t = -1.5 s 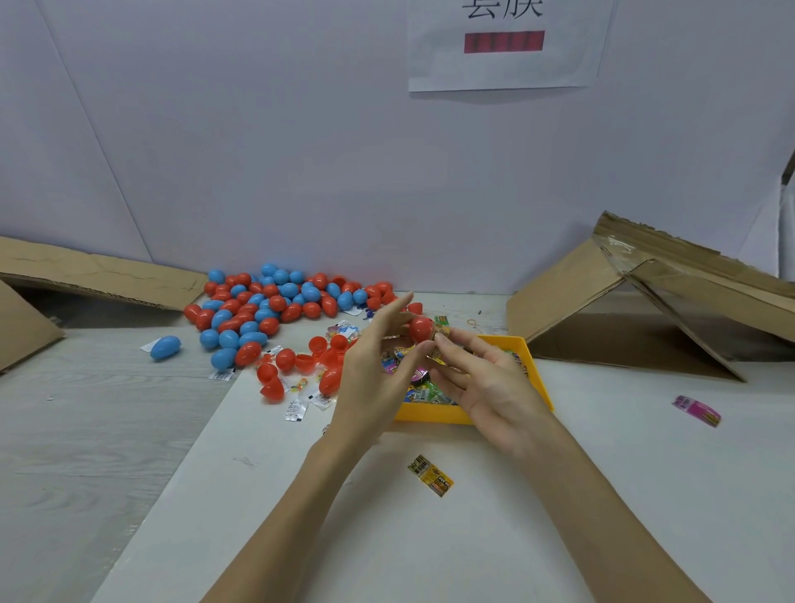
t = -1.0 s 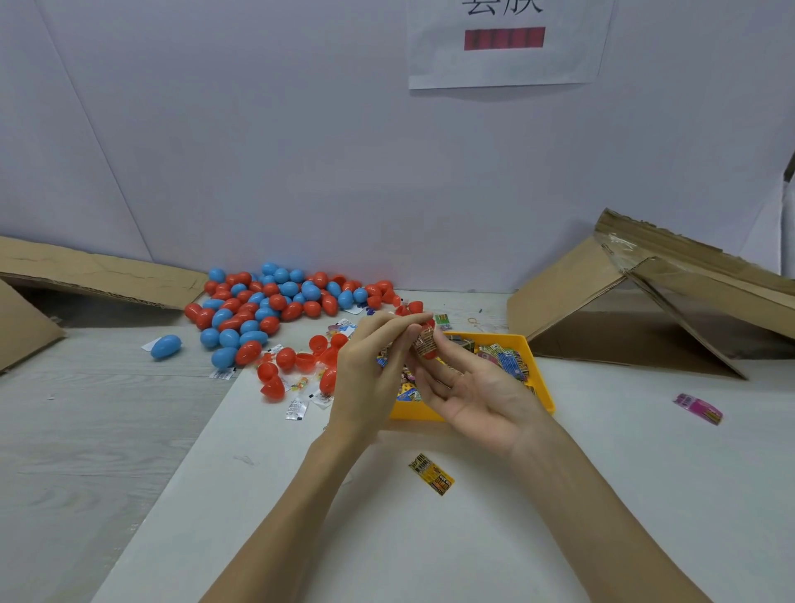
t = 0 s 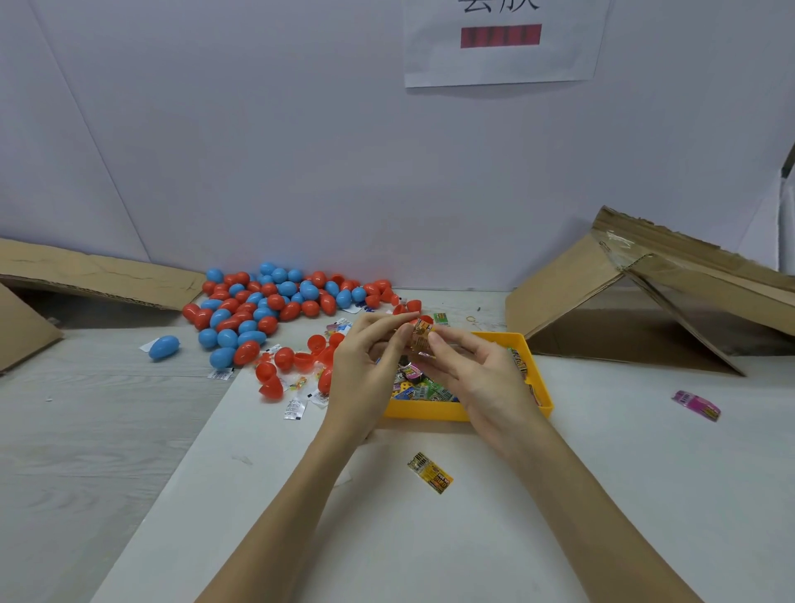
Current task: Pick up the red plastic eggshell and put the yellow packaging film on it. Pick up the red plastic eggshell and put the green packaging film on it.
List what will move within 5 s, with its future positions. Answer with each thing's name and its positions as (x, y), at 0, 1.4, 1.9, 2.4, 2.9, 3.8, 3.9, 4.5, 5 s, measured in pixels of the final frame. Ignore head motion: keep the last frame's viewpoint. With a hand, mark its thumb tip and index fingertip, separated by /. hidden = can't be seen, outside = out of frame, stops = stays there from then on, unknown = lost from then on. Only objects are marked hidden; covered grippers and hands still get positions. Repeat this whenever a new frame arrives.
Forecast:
red plastic egg: (422, 332) (419, 336) (421, 343) (686, 255) hidden hidden hidden hidden hidden
yellow packaging film: (421, 334) (417, 334) (421, 340) (688, 252) hidden hidden hidden hidden hidden
red plastic egg: hidden hidden hidden hidden hidden hidden hidden (414, 339) (431, 348)
left hand: (407, 328)/(417, 310) (407, 328)/(413, 309) (409, 336)/(419, 315) (410, 362)/(411, 351) (391, 336)/(371, 326) (372, 308)/(365, 303) (405, 322)/(392, 313) (424, 359)/(427, 316) (437, 359)/(427, 322)
right hand: (432, 337)/(425, 323) (432, 332)/(430, 320) (430, 351)/(430, 328) (552, 281)/(548, 266) (487, 364)/(476, 366) (468, 348)/(443, 346) (467, 347)/(441, 345) (421, 340)/(429, 324) (445, 328)/(438, 326)

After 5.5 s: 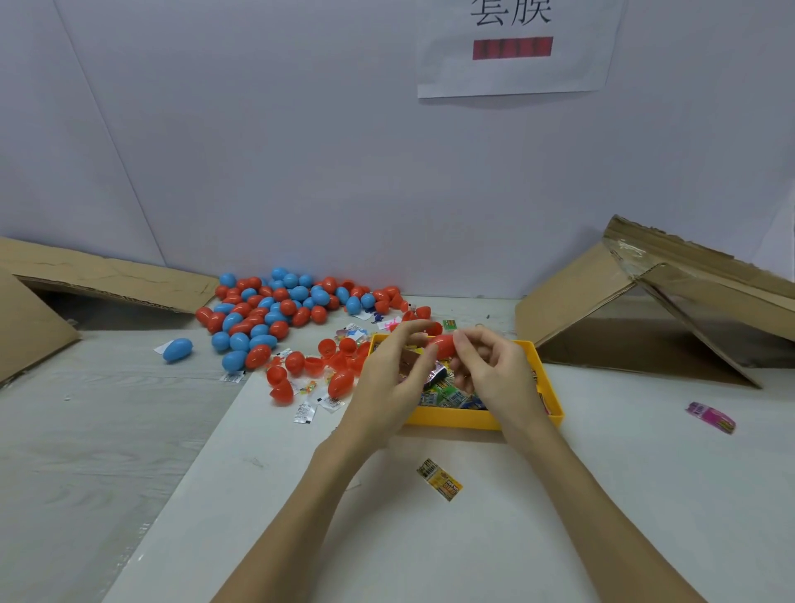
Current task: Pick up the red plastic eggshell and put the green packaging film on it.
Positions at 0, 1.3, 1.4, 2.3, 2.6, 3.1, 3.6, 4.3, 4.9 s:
red plastic egg: (442, 347) (369, 331) (369, 332) (377, 336) (377, 336) (384, 336) (395, 333) (404, 345) (406, 338)
green packaging film: hidden hidden hidden hidden hidden (430, 368) (443, 350) (436, 339) (448, 349)
left hand: (434, 346)/(437, 325) (372, 335)/(368, 315) (373, 333)/(369, 314) (378, 336)/(370, 317) (379, 336)/(371, 318) (387, 335)/(377, 319) (399, 336)/(394, 315) (421, 340)/(419, 331) (415, 341)/(416, 320)
right hand: (456, 334)/(445, 340) (412, 376)/(405, 371) (413, 373)/(408, 370) (392, 380)/(387, 397) (424, 373)/(408, 369) (426, 361)/(430, 355) (454, 344)/(452, 338) (437, 346)/(438, 335) (456, 335)/(455, 349)

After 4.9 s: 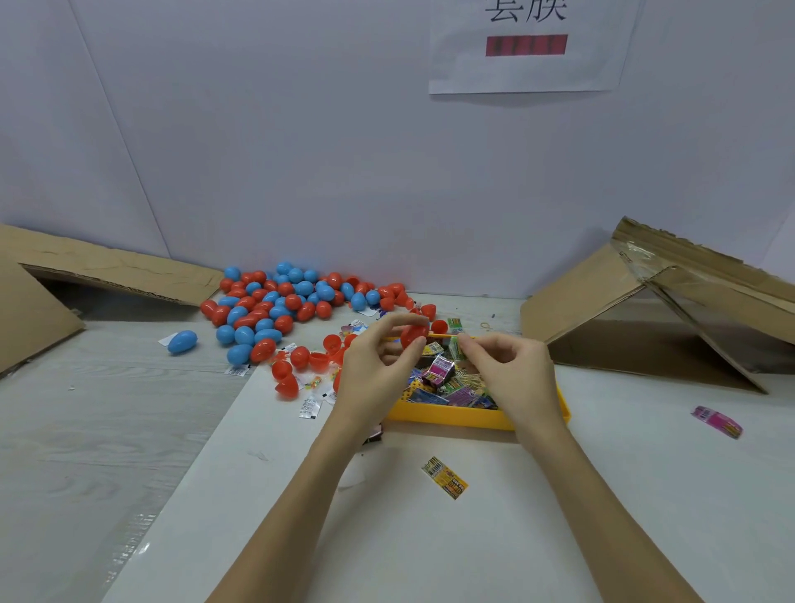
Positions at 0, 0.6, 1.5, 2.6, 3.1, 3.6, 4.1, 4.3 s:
red plastic egg: (414, 336) (428, 347) (428, 337) (428, 326) (434, 328) (437, 332) stops
green packaging film: (456, 347) (443, 342) (446, 333) (446, 325) (445, 338) (441, 341) stops
left hand: (423, 338)/(424, 317) (429, 345)/(429, 323) (434, 348)/(428, 309) (436, 341)/(433, 305) (435, 336)/(431, 299) (428, 334)/(432, 310) stops
right hand: (464, 333)/(463, 347) (448, 343)/(449, 333) (463, 327)/(446, 326) (449, 335)/(443, 321) (447, 330)/(429, 332) (444, 334)/(426, 336) (443, 338)/(430, 329) (444, 337)/(431, 327)

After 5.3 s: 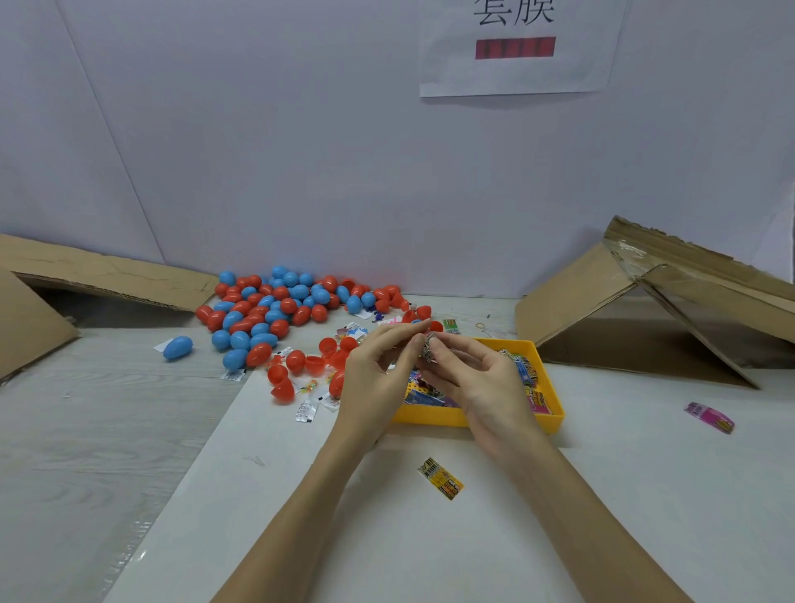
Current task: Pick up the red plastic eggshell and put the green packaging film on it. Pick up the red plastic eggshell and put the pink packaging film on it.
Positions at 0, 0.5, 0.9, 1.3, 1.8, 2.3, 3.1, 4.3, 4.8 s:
red plastic egg: (425, 347) (426, 348) (427, 338) (457, 327) outside hidden hidden hidden hidden
green packaging film: (426, 349) (426, 350) (427, 339) (459, 333) outside hidden hidden hidden hidden
red plastic egg: hidden hidden hidden hidden hidden hidden (424, 342) (438, 348) (400, 333)
left hand: (419, 338)/(426, 319) (419, 340)/(422, 324) (417, 340)/(417, 325) (409, 350)/(412, 335) (415, 367)/(412, 358) (326, 324)/(311, 316) (425, 355)/(422, 322) (433, 347)/(438, 327) (405, 337)/(400, 319)
right hand: (434, 344)/(430, 332) (432, 345)/(428, 332) (438, 342)/(438, 317) (469, 327)/(451, 338) (515, 314)/(496, 308) (489, 338)/(466, 340) (474, 341)/(457, 337) (449, 344)/(446, 339) (409, 388)/(407, 404)

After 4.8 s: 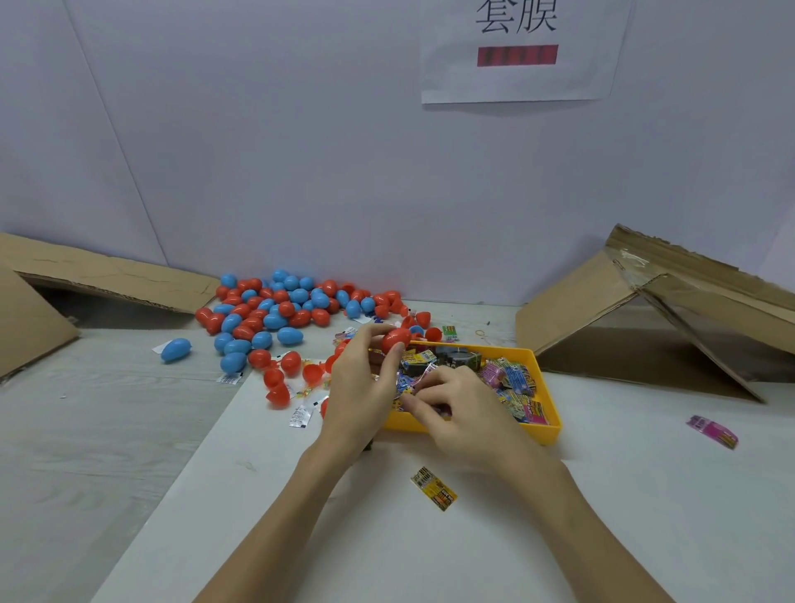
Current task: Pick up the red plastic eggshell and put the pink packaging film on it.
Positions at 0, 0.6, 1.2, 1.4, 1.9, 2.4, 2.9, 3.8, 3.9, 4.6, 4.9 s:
red plastic egg: (396, 339) (393, 340) (396, 342) (399, 344) (414, 347) (454, 377) (435, 351) (422, 362) stops
pink packaging film: hidden hidden (432, 373) (434, 380) (451, 363) (460, 360) (452, 348) (454, 366) (451, 368) (449, 366) (436, 360)
left hand: (401, 343)/(397, 325) (397, 342)/(391, 324) (404, 345)/(394, 328) (409, 347)/(394, 329) (423, 353)/(412, 335) (454, 380)/(456, 362) (434, 353)/(430, 333) (423, 365)/(426, 344) (424, 366)/(429, 345) (425, 369)/(429, 347) (425, 369)/(423, 336)
right hand: (404, 395)/(402, 411) (406, 393)/(406, 411) (430, 379)/(430, 364) (428, 385)/(439, 380) (450, 359)/(449, 357) (458, 345)/(457, 342) (457, 341)/(443, 345) (457, 354)/(454, 354) (453, 358)/(450, 359) (454, 347)/(452, 389) (435, 363)/(433, 352)

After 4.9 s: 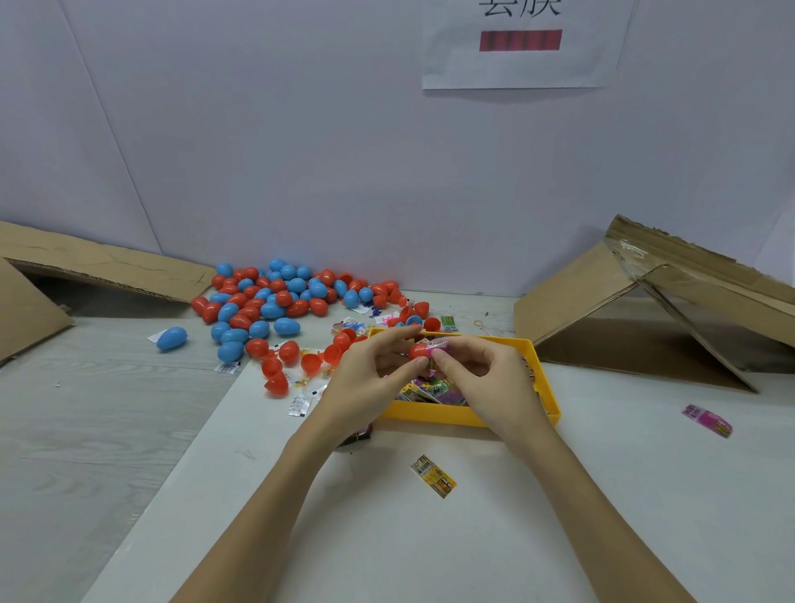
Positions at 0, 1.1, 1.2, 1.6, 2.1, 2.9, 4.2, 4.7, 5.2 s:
red plastic egg: (422, 353) (422, 341) (425, 337) (428, 333) (428, 336) (427, 345) (425, 341) (422, 343) (444, 344)
pink packaging film: (436, 349) (437, 345) (440, 344) (437, 344) (433, 344) (428, 350) (425, 342) (419, 343) (444, 347)
left hand: (425, 358)/(423, 325) (430, 355)/(419, 311) (430, 353)/(425, 315) (425, 341)/(431, 308) (418, 338)/(427, 304) (413, 337)/(429, 322) (410, 333)/(424, 308) (408, 332)/(417, 313) (408, 338)/(418, 321)
right hand: (436, 352)/(434, 341) (441, 340)/(435, 331) (445, 336)/(436, 330) (441, 336)/(424, 337) (435, 335)/(416, 342) (430, 336)/(412, 349) (437, 334)/(428, 319) (435, 335)/(438, 319) (453, 345)/(453, 339)

